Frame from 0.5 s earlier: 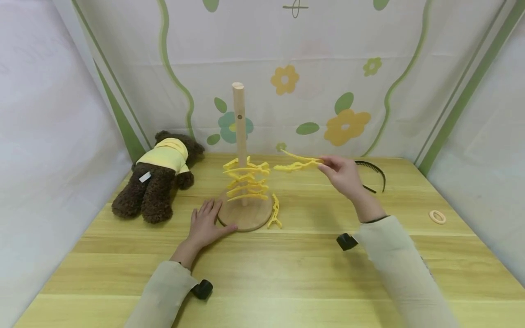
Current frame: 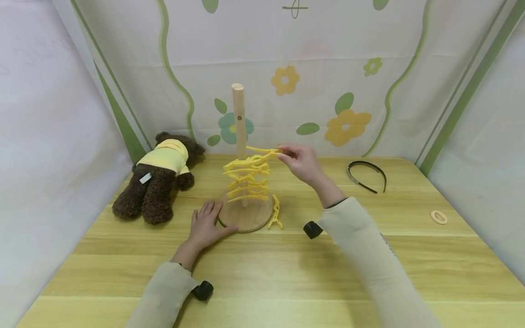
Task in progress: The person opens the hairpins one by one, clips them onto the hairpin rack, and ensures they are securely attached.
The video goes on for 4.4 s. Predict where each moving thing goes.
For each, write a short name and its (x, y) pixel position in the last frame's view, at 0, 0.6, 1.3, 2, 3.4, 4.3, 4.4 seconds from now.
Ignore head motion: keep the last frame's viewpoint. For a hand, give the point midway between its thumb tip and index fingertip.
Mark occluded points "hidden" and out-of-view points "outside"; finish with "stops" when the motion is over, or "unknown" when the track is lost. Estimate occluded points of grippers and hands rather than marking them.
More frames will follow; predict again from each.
yellow hair clip: (260, 157) (245, 156) stops
right hand: (277, 153) (264, 152) (265, 150) (286, 173) (281, 222) (288, 216) (289, 216)

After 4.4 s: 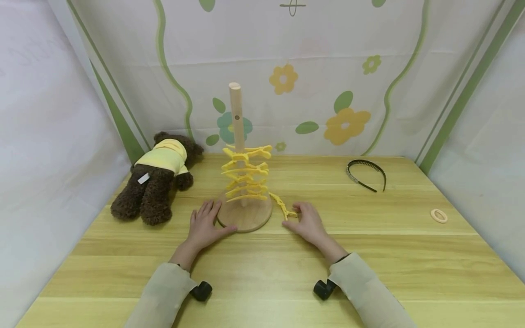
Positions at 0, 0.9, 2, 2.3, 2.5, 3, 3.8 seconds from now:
yellow hair clip: (282, 206) (297, 198) (300, 135) (275, 133) (259, 135) (245, 138) (241, 139)
right hand: (288, 216) (308, 202) (318, 139) (294, 135) (279, 135) (263, 137) (261, 140)

